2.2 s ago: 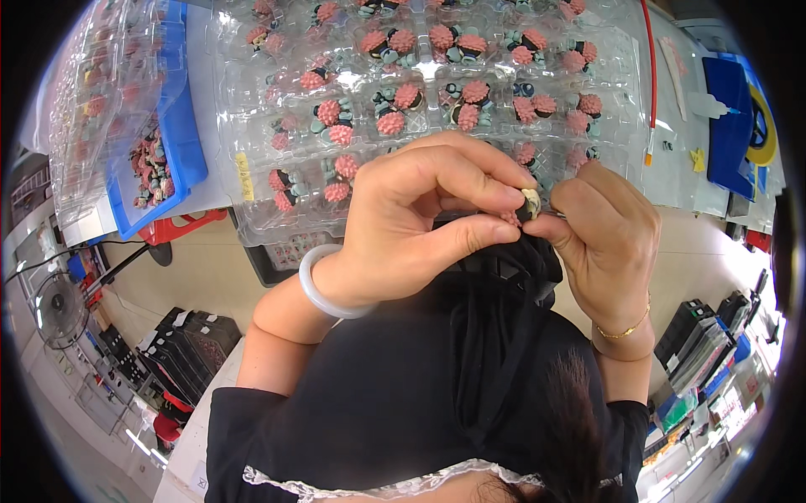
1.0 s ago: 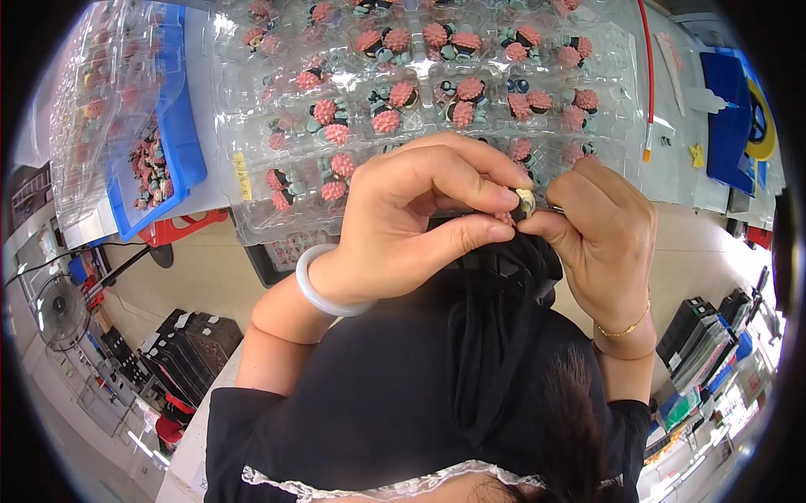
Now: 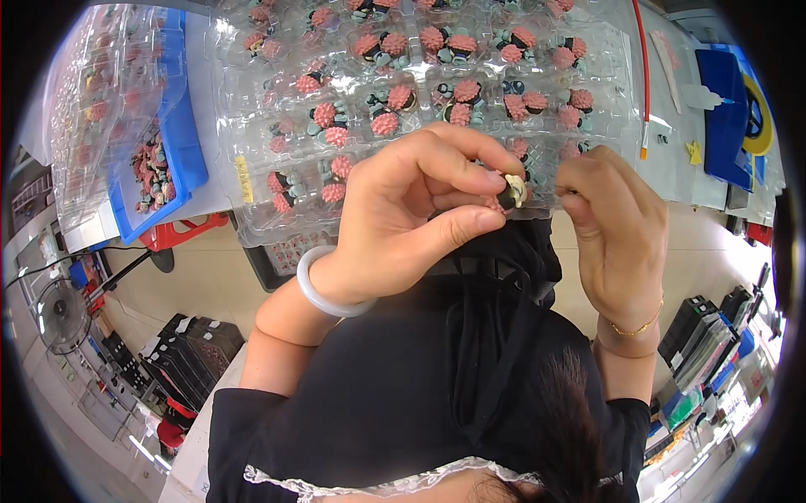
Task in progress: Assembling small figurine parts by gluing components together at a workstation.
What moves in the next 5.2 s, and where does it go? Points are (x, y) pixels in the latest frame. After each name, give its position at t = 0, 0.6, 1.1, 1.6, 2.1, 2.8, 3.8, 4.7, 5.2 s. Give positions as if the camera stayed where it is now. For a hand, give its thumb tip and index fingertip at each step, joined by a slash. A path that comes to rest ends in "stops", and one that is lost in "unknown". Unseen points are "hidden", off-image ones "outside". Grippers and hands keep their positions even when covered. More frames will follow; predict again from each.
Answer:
pink, black and cream figurine head: (509, 192) (511, 201) (511, 203) (512, 204) (513, 206) (514, 213) (516, 208) (516, 208) (512, 198)
black-handled craft knife: (562, 195) (544, 203) (542, 205) hidden hidden (541, 210) (544, 210) (544, 212) (563, 199)
left hand: (494, 225)/(492, 189) (494, 226)/(496, 202) (496, 230)/(497, 206) (498, 237)/(489, 209) (498, 239)/(488, 209) (498, 242)/(495, 213) (491, 230)/(498, 199) (500, 243)/(491, 210) (490, 203)/(499, 170)
right hand: (544, 200)/(563, 181) (508, 219)/(557, 204) (508, 221)/(555, 207) (507, 223)/(546, 212) (509, 228)/(544, 212) (506, 240)/(555, 208) (507, 233)/(559, 214) (509, 229)/(555, 215) (549, 198)/(573, 189)

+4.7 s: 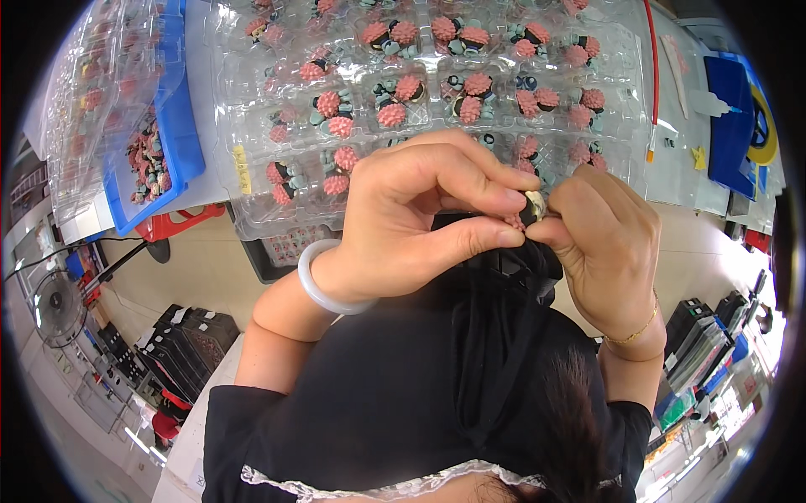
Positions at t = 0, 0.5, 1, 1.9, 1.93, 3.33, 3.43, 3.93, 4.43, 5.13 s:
pink, black and cream figurine head: (529, 209) (526, 198) (517, 206) (517, 207) (517, 207) (517, 204) (516, 204) (517, 204) (516, 198) (517, 196)
black-handled craft knife: (555, 213) (577, 201) (558, 210) (557, 212) (557, 211) (556, 209) (555, 211) (556, 211) (556, 207) (602, 186)
left hand: (511, 243)/(504, 209) (505, 203)/(513, 168) (510, 242)/(516, 178) (511, 242)/(514, 188) (510, 244)/(514, 189) (506, 235)/(513, 193) (510, 237)/(513, 195) (507, 235)/(516, 197) (511, 234)/(511, 187) (511, 237)/(507, 174)
right hand: (520, 230)/(566, 216) (563, 200)/(586, 190) (518, 233)/(569, 205) (522, 226)/(566, 213) (522, 225)/(565, 213) (521, 223)/(568, 205) (525, 228)/(572, 206) (524, 226)/(570, 208) (523, 222)/(570, 204) (545, 194)/(586, 182)

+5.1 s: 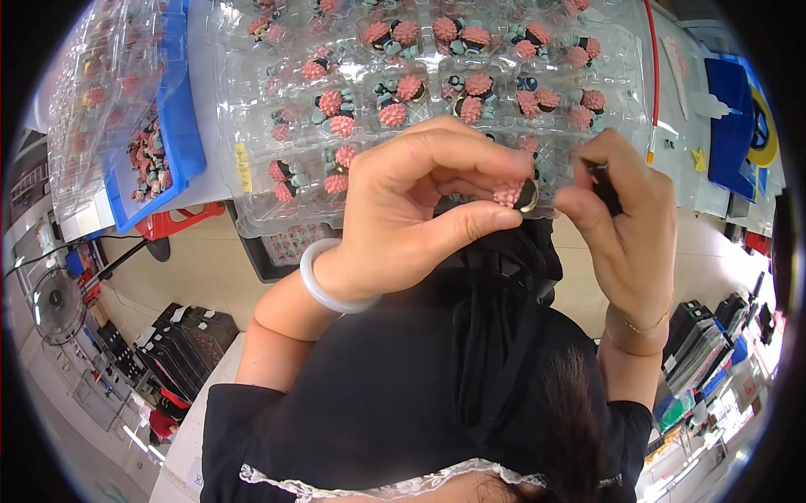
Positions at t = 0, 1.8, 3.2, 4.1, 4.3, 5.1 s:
pink, black and cream figurine head: (516, 195) (513, 195) (524, 213) (523, 212) (532, 209) hidden
black-handled craft knife: (602, 185) (556, 200) (561, 214) (562, 209) (572, 210) (696, 144)
left hand: (510, 236)/(506, 172) (514, 233)/(481, 193) (514, 238)/(509, 205) (518, 247)/(501, 205) (519, 235)/(516, 190) (592, 500)/(627, 495)
right hand: (545, 193)/(586, 182) (520, 207)/(571, 206) (522, 241)/(578, 212) (522, 234)/(573, 213) (525, 231)/(576, 212) (689, 135)/(694, 132)

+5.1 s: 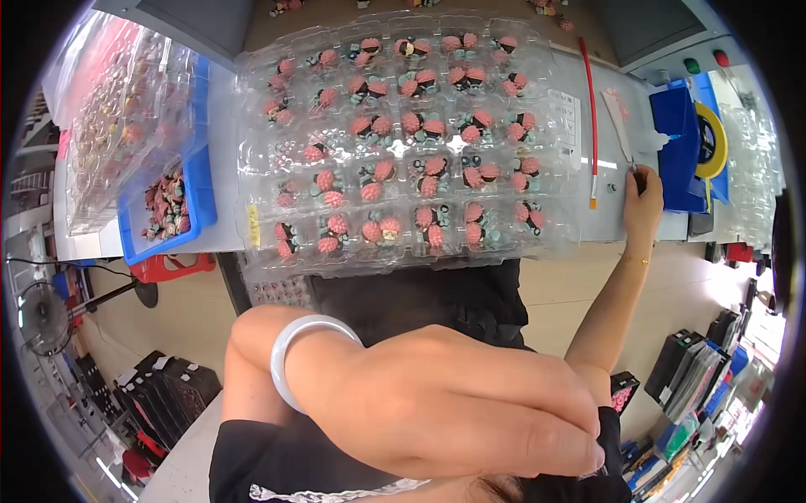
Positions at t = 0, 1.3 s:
black-handled craft knife: (637, 179) (621, 194)
glue bottle with blue nozzle: (651, 141) (551, 224)
left hand: (528, 448)/(561, 441) (451, 237)/(447, 204)
right hand: (630, 173)/(636, 169) (543, 228)/(553, 199)

